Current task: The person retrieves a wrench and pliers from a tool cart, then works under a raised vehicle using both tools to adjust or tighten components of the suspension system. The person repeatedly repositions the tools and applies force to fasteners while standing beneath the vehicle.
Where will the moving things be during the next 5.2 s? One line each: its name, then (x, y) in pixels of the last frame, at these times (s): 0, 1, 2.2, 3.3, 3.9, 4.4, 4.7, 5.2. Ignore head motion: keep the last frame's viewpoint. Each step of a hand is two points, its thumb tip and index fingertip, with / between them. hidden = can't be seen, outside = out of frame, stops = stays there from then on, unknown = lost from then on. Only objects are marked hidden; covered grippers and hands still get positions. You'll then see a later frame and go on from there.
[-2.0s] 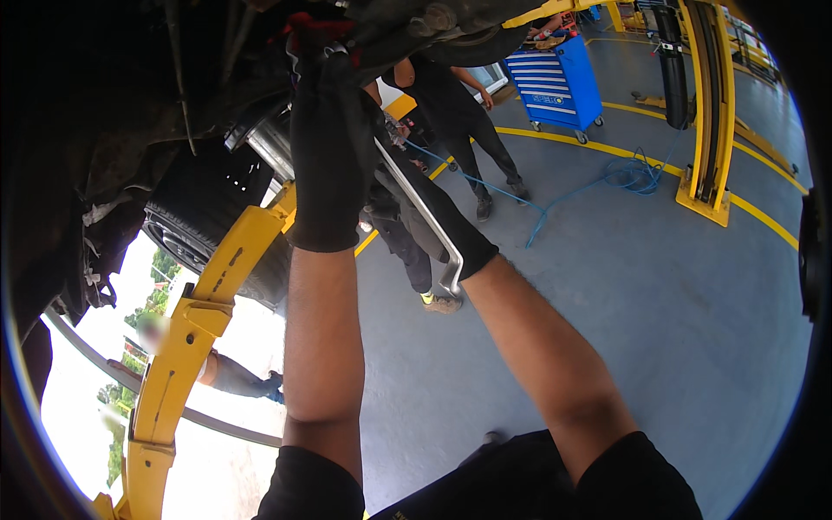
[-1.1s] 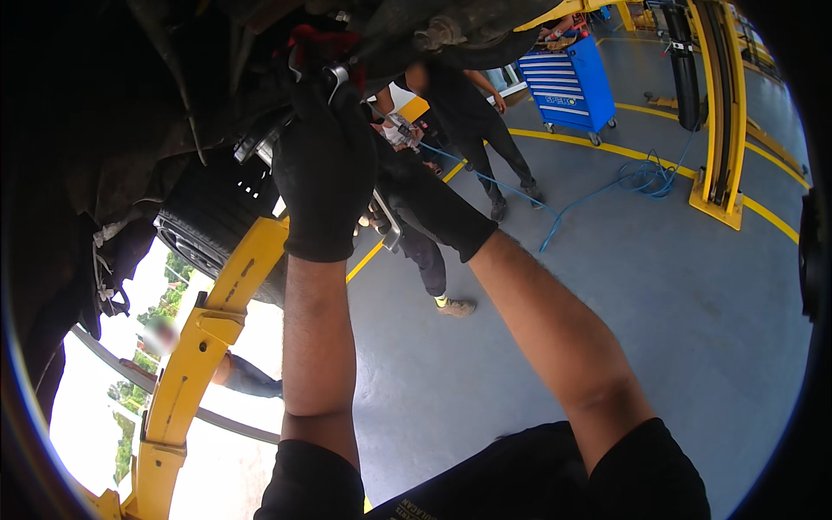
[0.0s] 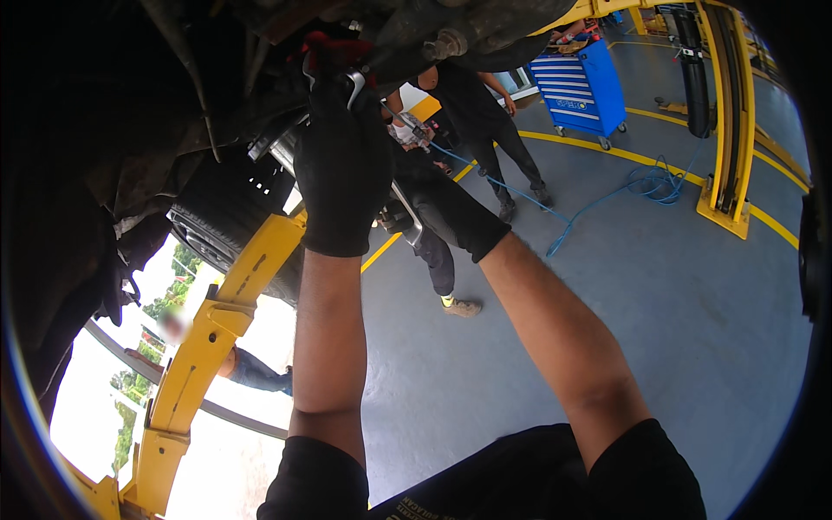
long silver offset ring wrench: (380, 162) (383, 167) (404, 178) (393, 167) (412, 188) (474, 151) (489, 111) (405, 198)
left hand: (366, 116)/(351, 91) (372, 109)/(349, 80) (386, 108)/(359, 76) (386, 111)/(333, 74) (378, 111)/(370, 78) (352, 103)/(300, 81) (374, 110)/(318, 75) (359, 130)/(355, 106)
right hand: (388, 191)/(377, 175) (399, 172)/(383, 158) (409, 168)/(388, 179) (423, 181)/(394, 182) (433, 260)/(428, 212) (516, 224)/(484, 126) (525, 151)/(476, 81) (416, 269)/(374, 180)

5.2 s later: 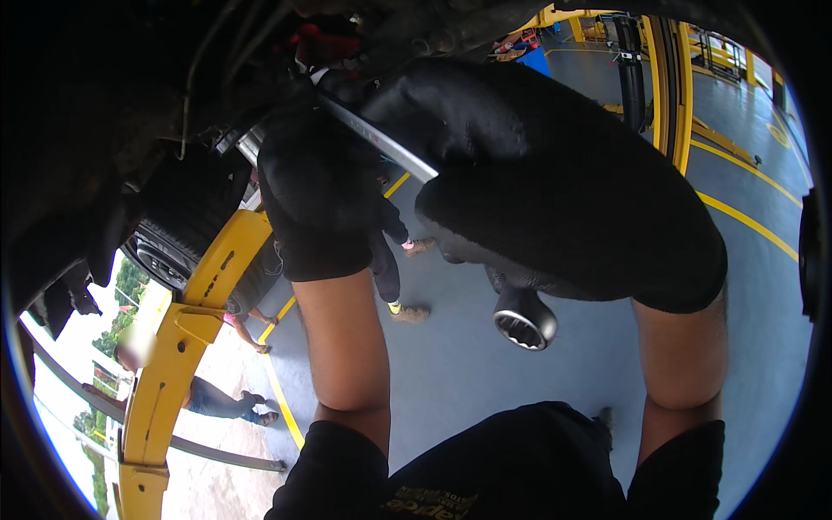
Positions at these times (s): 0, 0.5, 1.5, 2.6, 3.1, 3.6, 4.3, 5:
long silver offset ring wrench: (410, 161) (349, 131) (350, 127) (377, 174) (345, 143) (343, 143) (371, 180) (369, 157)
left hand: (357, 105)/(353, 84) (359, 102)/(334, 78) (358, 98)/(343, 68) (367, 108)/(355, 74) (338, 107)/(340, 72) (343, 97)/(332, 77) (353, 117)/(349, 95) (350, 73)/(361, 91)
right hand: (441, 210)/(395, 135) (537, 322)/(545, 277) (506, 252)/(501, 226) (396, 224)/(376, 202) (346, 195)/(342, 165) (344, 194)/(337, 169) (394, 227)/(386, 204) (377, 200)/(373, 185)

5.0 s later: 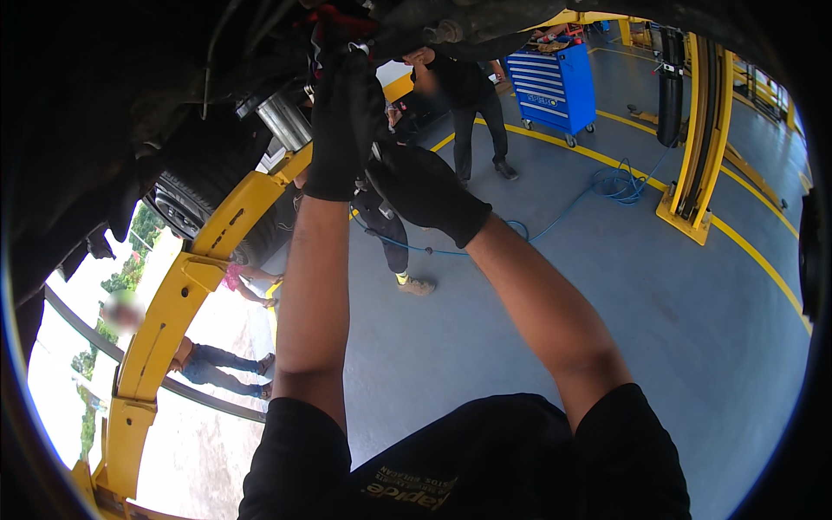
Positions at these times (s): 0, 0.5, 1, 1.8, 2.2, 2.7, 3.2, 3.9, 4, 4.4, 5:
long silver offset ring wrench: (373, 140) (379, 163) (354, 133) (370, 167) (336, 133) (374, 162) (359, 167) (335, 147) (343, 148) (367, 171) (333, 142)
left hand: (359, 62)/(369, 79) (335, 65)/(364, 80) (366, 78)/(361, 68) (336, 82)/(364, 78) (328, 75)/(333, 83) (328, 70)/(351, 72) (313, 71)/(342, 82) (337, 97)/(332, 75) (342, 98)/(333, 77) (360, 111)/(342, 92) (329, 108)/(327, 84)
right hand: (379, 180)/(376, 166) (399, 214)/(388, 184) (354, 174)/(351, 142) (383, 220)/(381, 198) (347, 162)/(353, 149) (386, 210)/(396, 196) (382, 227)/(385, 199) (347, 174)/(344, 155) (353, 181)/(351, 161) (408, 250)/(399, 227) (342, 169)/(338, 151)

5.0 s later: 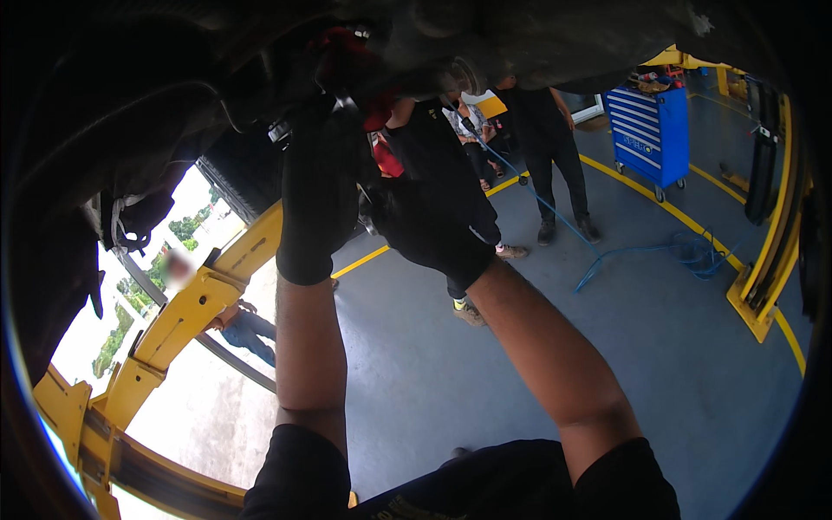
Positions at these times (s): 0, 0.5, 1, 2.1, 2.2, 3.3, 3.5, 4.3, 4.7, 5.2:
long silver offset ring wrench: (360, 186) (380, 213) (354, 228) (357, 251) (354, 250) (384, 251) (360, 222) (375, 205) (363, 233) (367, 187)
left hand: (355, 149)/(352, 121) (373, 158)/(368, 127) (357, 157)/(340, 131) (339, 144)/(354, 141) (341, 154)/(343, 142) (363, 158)/(347, 126) (364, 166)/(345, 125) (377, 154)/(363, 109) (369, 173)/(349, 125) (351, 140)/(357, 122)
right hand: (372, 215)/(372, 192) (404, 269)/(396, 250) (378, 298)/(381, 277) (402, 334)/(396, 317) (393, 326)/(389, 309) (412, 358)/(396, 325) (394, 299)/(385, 278) (394, 251)/(396, 238) (395, 312)/(401, 293) (383, 214)/(391, 200)

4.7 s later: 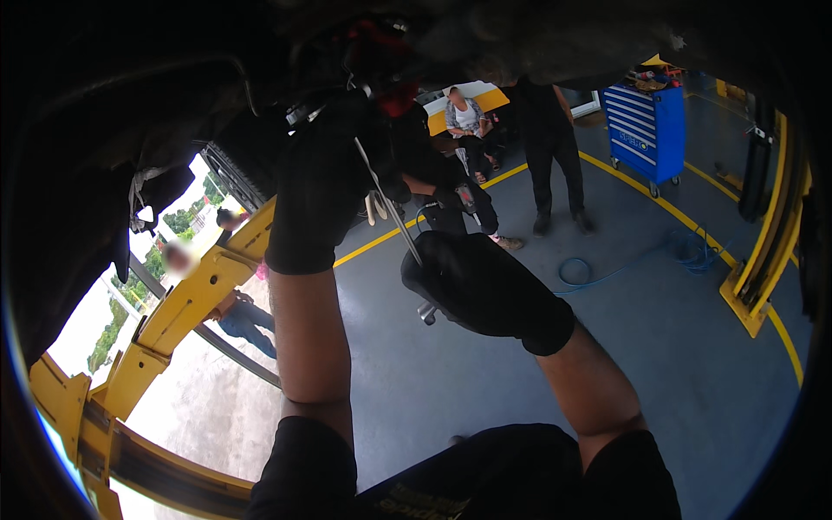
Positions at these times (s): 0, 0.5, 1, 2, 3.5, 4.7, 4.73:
long silver offset ring wrench: (387, 205) (387, 165) (399, 217) (414, 160) (407, 185) (413, 156) (413, 159)
left hand: (394, 151)/(378, 106) (376, 121)/(381, 105) (395, 159)/(397, 106) (418, 126)/(413, 88) (405, 138)/(396, 95) (424, 136)/(412, 93) (421, 135)/(411, 93)
right hand: (415, 280)/(420, 263) (400, 192)/(408, 180) (426, 293)/(442, 288) (428, 194)/(413, 173) (406, 236)/(405, 229) (423, 206)/(415, 188) (425, 209)/(415, 190)

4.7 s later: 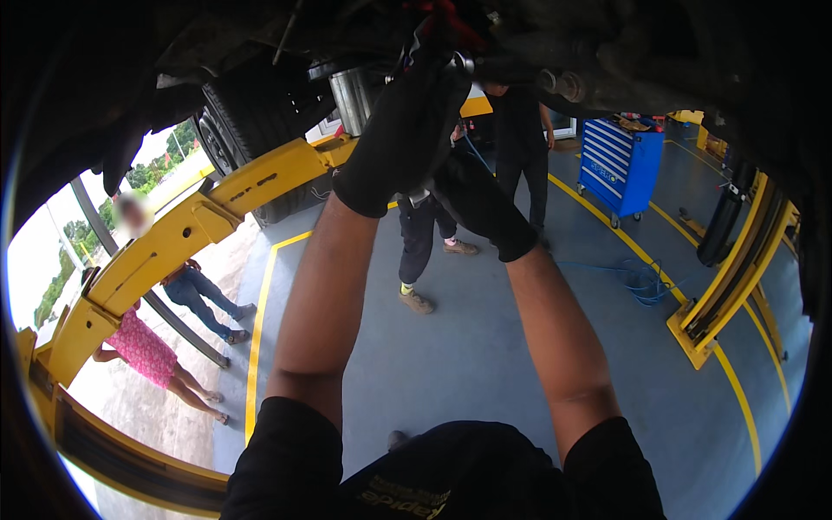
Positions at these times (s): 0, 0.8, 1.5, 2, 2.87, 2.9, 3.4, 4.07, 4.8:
long silver offset ring wrench: (433, 136) (440, 175) (439, 135) (439, 180) (454, 188) (448, 185) (432, 129) (427, 159) (444, 177)
left hand: (452, 115)/(459, 73) (451, 137)/(444, 89) (457, 102)/(458, 58) (459, 124)/(454, 88) (450, 115)/(466, 78) (443, 114)/(462, 78) (444, 97)/(463, 64) (435, 97)/(445, 69) (464, 108)/(469, 81)
right hand: (426, 188)/(421, 168) (434, 247)/(431, 235) (427, 200)/(420, 174) (423, 253)/(427, 248) (447, 252)/(451, 265) (442, 248)/(446, 258) (418, 177)/(417, 146) (418, 223)/(423, 209) (438, 233)/(434, 206)

